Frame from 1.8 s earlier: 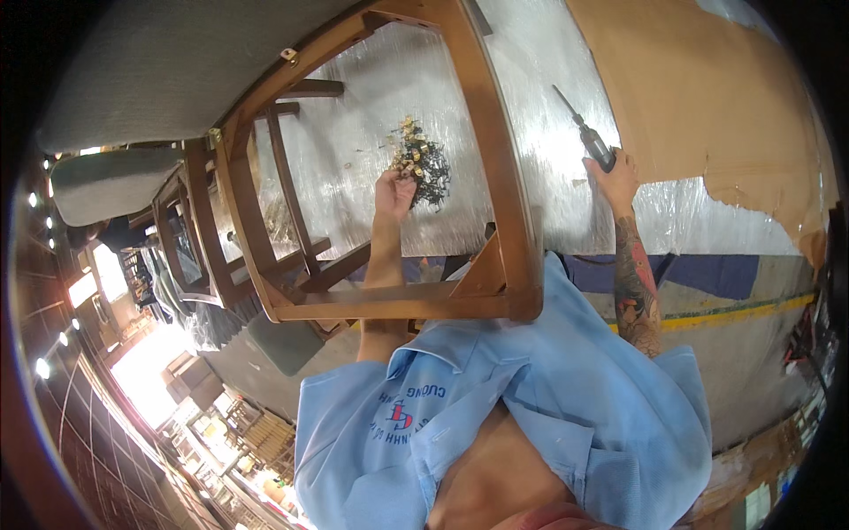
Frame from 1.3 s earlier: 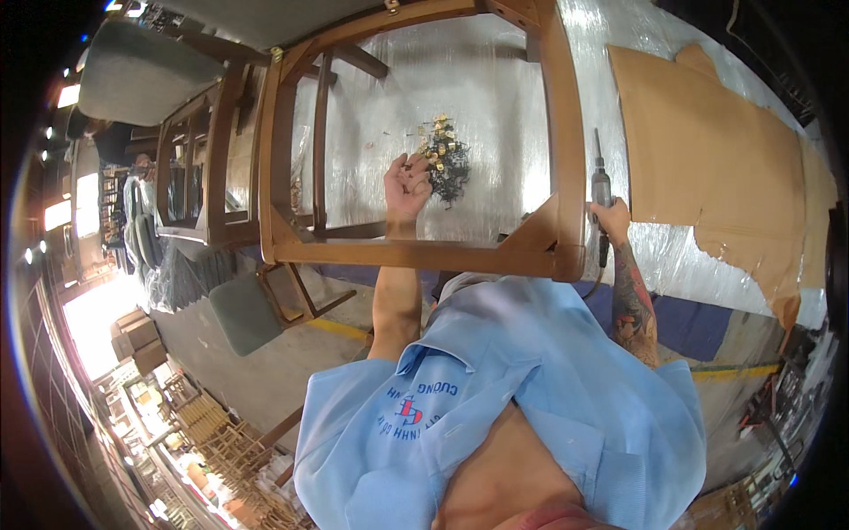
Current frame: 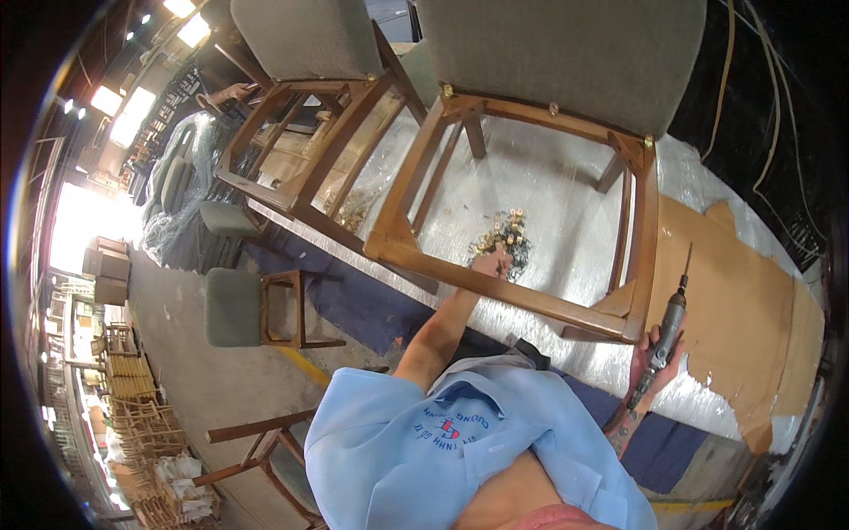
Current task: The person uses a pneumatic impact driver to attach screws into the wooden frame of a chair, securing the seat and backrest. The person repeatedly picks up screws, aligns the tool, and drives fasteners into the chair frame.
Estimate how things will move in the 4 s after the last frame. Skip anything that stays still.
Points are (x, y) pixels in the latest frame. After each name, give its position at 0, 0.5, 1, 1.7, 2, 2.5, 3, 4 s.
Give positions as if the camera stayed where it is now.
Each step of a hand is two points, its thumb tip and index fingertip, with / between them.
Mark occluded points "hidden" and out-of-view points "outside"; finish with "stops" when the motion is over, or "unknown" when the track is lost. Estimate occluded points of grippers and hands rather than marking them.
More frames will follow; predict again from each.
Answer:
grey pneumatic screwdriver: (669, 331) (685, 353) (582, 280) (385, 261) (397, 255) (400, 250) (405, 239) (425, 190)
handful of small black screws: hidden hidden hidden (372, 179) (390, 168) (398, 162) (405, 153) hidden
left hand: (502, 249)/(509, 261) (516, 251)/(519, 264) (406, 330)/(405, 337) (366, 139)/(380, 141) (384, 124)/(402, 130) (401, 126)/(406, 125) (401, 121)/(417, 131) (452, 103)/(445, 127)
right hand: (683, 341)/(683, 314) (699, 378)/(708, 330) (622, 288)/(601, 257) (406, 260)/(385, 267) (412, 260)/(392, 264) (413, 255)/(394, 259) (413, 245)/(397, 249) (436, 171)/(425, 174)

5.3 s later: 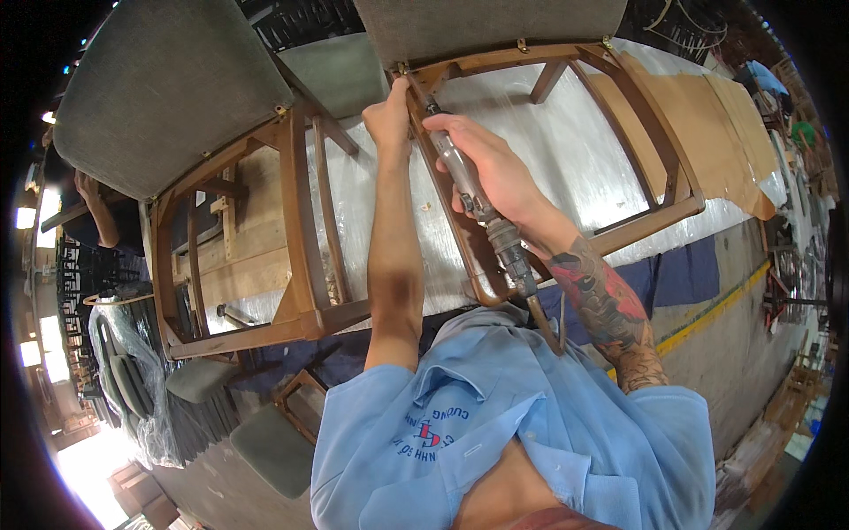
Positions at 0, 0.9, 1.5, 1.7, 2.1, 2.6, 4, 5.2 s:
grey pneumatic screwdriver: (456, 162) (464, 153) (466, 149) (466, 148) (466, 147) (467, 145) (630, 195) (667, 185)
handful of small black screws: hidden hidden hidden hidden (398, 134) hidden (354, 222) (541, 105)
left hand: (403, 80)/(408, 102) (404, 83)/(407, 98) (406, 77)/(409, 96) (406, 77)/(409, 95) (383, 108)/(403, 107) (389, 128)/(402, 127) (354, 207)/(359, 198) (544, 79)/(545, 78)
right hand: (458, 124)/(430, 130) (462, 106)/(447, 131) (460, 99)/(445, 125) (459, 101)/(445, 126) (464, 102)/(448, 126) (463, 97)/(447, 123) (634, 166)/(625, 187) (670, 172)/(656, 189)

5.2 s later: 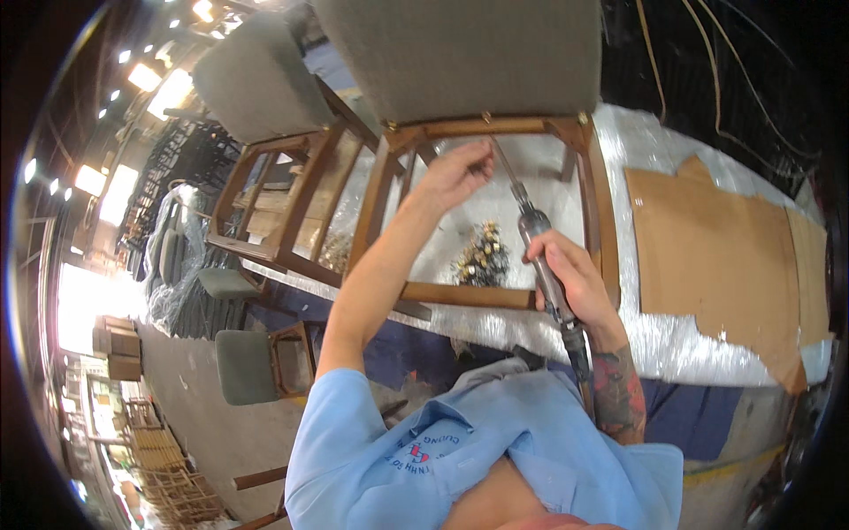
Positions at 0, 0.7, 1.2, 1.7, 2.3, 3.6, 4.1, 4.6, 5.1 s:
grey pneumatic screwdriver: (545, 258) (544, 258) (547, 258) (578, 236) (605, 203) (599, 193) (592, 184) (585, 208) (535, 238)
handful of small black screws: (475, 167) (479, 155) (482, 151) hidden hidden hidden hidden hidden hidden
left hand: (482, 145)/(489, 145) (477, 122)/(491, 131) (475, 114)/(488, 127) (535, 116)/(544, 136) (581, 126)/(569, 140) (581, 125)/(570, 147) (578, 123)/(571, 141) (514, 148)/(519, 154) (485, 132)/(490, 144)
right hand: (550, 244)/(532, 260) (551, 239)/(530, 258) (554, 237)/(532, 256) (598, 213)/(569, 225) (618, 172)/(599, 181) (609, 158)/(590, 166) (603, 149)/(582, 151) (593, 164)/(572, 170) (536, 203)/(518, 216)

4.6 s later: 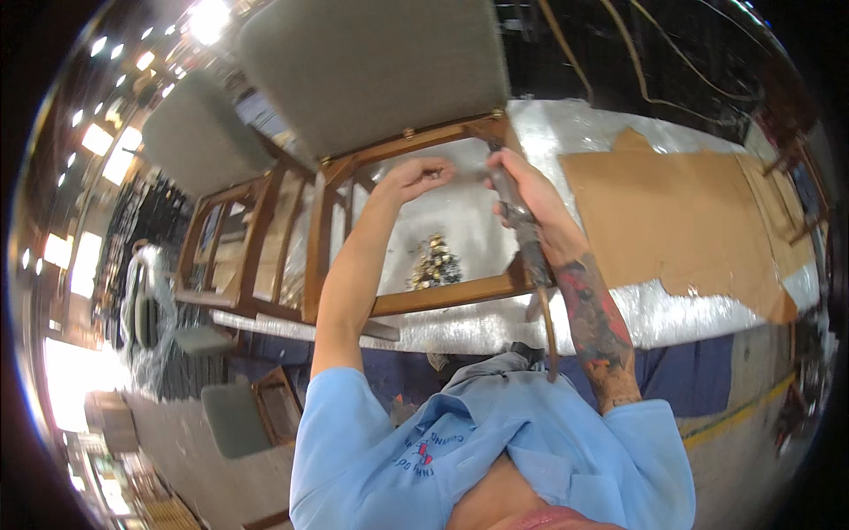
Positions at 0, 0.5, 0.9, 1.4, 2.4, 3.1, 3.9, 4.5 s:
grey pneumatic screwdriver: (511, 199) (467, 237) (465, 242) (463, 246) (445, 215) (426, 205) (419, 207) (423, 199)
left hand: (442, 159)/(448, 164) (413, 149)/(420, 159) (420, 167)/(425, 169) (410, 136)/(415, 142) (404, 136)/(419, 155) (426, 138)/(424, 155) (426, 139)/(427, 160) (425, 134)/(426, 152)
right hand: (509, 156)/(491, 166) (461, 204)/(448, 220) (462, 218)/(450, 229) (454, 227)/(441, 238) (439, 189)/(423, 197) (419, 169)/(408, 180) (411, 176)/(402, 185) (411, 168)/(435, 151)

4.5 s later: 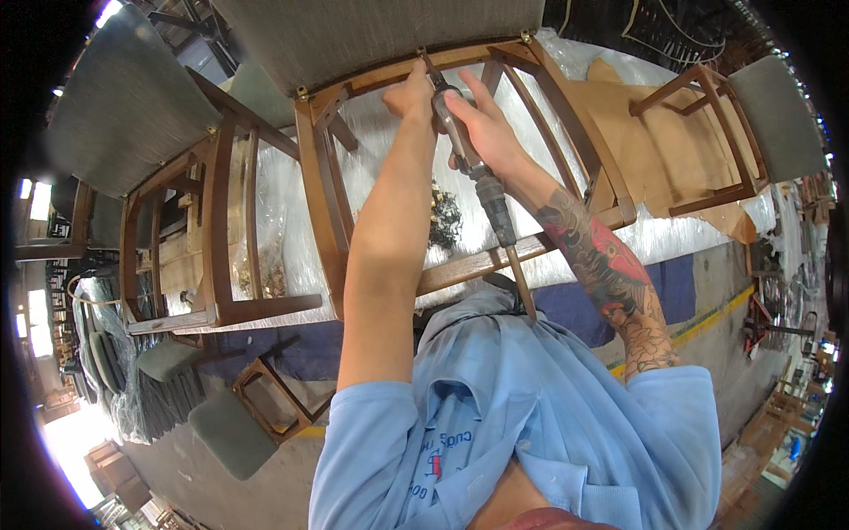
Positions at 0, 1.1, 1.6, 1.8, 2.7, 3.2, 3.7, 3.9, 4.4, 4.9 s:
grey pneumatic screwdriver: (458, 132) (482, 126) (417, 201) (414, 173) (326, 82) (214, 133) (223, 146) (223, 155) (243, 155) (251, 123)
handful of small black screws: hidden hidden hidden hidden (266, 187) (282, 184) (285, 172) (282, 169) stops
left hand: (424, 58)/(422, 79) (451, 65)/(456, 103) (367, 137)/(370, 166) (346, 122)/(358, 156) (249, 178)/(261, 160) (258, 161)/(277, 154) (262, 147)/(282, 141) (259, 144)/(278, 139) (263, 144)/(283, 144) (256, 144)/(282, 136)
right hand: (450, 95)/(462, 75) (477, 70)/(449, 93) (433, 403)/(399, 274) (402, 323)/(405, 242) (398, 204)/(288, 28) (244, 194)/(193, 127) (245, 189)/(207, 138) (236, 204)/(215, 142) (254, 208)/(231, 157) (261, 163)/(243, 111)

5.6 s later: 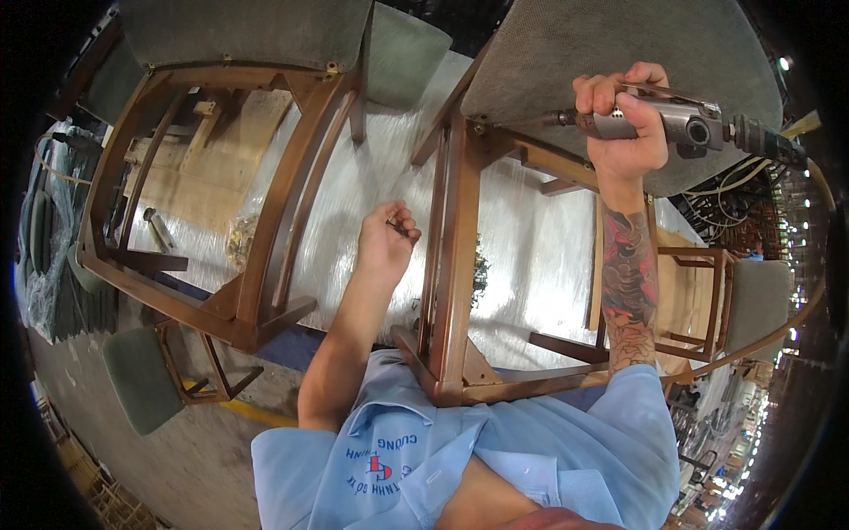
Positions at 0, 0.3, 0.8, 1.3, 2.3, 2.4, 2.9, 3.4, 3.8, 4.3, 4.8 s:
grey pneumatic screwdriver: (646, 119) (640, 115) (644, 125) (654, 125) (630, 97) (624, 89) (616, 87) (727, 182) (757, 398) (741, 369) (740, 337)
left hand: (393, 200)/(400, 203) (392, 210)/(394, 214) (406, 223)/(409, 229) (439, 87)/(451, 113) (461, 86)/(449, 126) (461, 84)/(451, 124) (466, 90)/(453, 118) (349, 159)/(356, 150) (591, 246)/(576, 255) (645, 285)/(635, 283) (681, 281)/(669, 289)
right hand: (631, 104)/(633, 73) (623, 101)/(626, 72) (639, 108)/(639, 79) (646, 111)/(644, 80) (609, 80)/(621, 62) (597, 72)/(610, 60) (573, 72)/(582, 58) (713, 186)/(719, 184) (742, 401)/(757, 380) (743, 381)/(756, 359) (742, 349)/(756, 326)

